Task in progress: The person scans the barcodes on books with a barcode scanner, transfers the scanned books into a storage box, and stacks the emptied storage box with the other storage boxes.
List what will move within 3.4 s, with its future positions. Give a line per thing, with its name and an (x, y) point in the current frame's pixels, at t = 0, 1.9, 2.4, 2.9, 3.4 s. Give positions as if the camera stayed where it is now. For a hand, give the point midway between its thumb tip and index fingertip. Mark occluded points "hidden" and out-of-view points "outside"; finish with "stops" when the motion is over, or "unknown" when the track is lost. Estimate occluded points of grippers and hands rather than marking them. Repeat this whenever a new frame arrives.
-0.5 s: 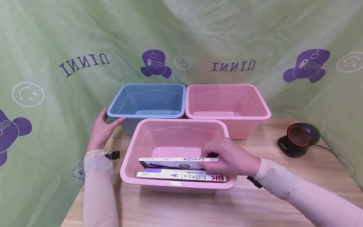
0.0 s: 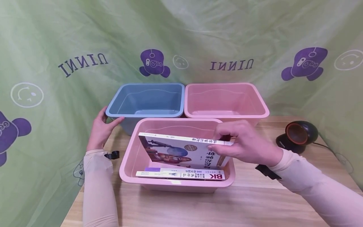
white book with illustrated scientist cover: (185, 151) hidden (297, 172) (296, 171) (295, 147)

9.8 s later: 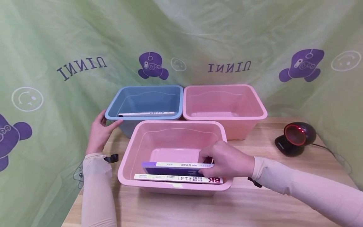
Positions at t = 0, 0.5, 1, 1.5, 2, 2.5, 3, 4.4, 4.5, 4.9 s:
purple book: (179, 168) (181, 159) (212, 126) (268, 123) (292, 149) (293, 169) (293, 173) (219, 103) (207, 101) (168, 91)
right hand: (203, 172) (209, 159) (245, 132) (307, 131) (330, 159) (325, 175) (323, 179) (247, 104) (231, 97) (185, 79)

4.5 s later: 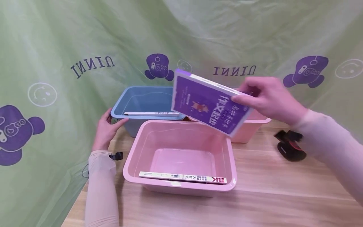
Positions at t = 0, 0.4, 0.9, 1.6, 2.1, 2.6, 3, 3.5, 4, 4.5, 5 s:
purple book: (212, 103) (174, 92) (148, 101) (150, 110) (149, 112) (150, 112) hidden hidden hidden hidden hidden
right hand: (236, 100) (192, 81) (164, 88) (164, 110) (165, 113) (167, 114) (170, 111) (186, 120) (214, 161) (216, 181) (209, 182)

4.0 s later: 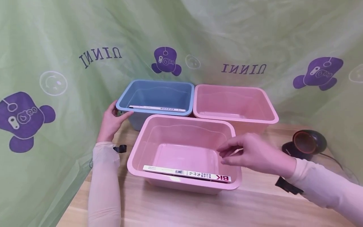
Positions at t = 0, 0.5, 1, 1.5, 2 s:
BK book with dark picture cover: (187, 173) (185, 174) (186, 172) (184, 170) (187, 161)
right hand: (219, 159) (220, 179) (213, 179) (208, 178) (214, 162)

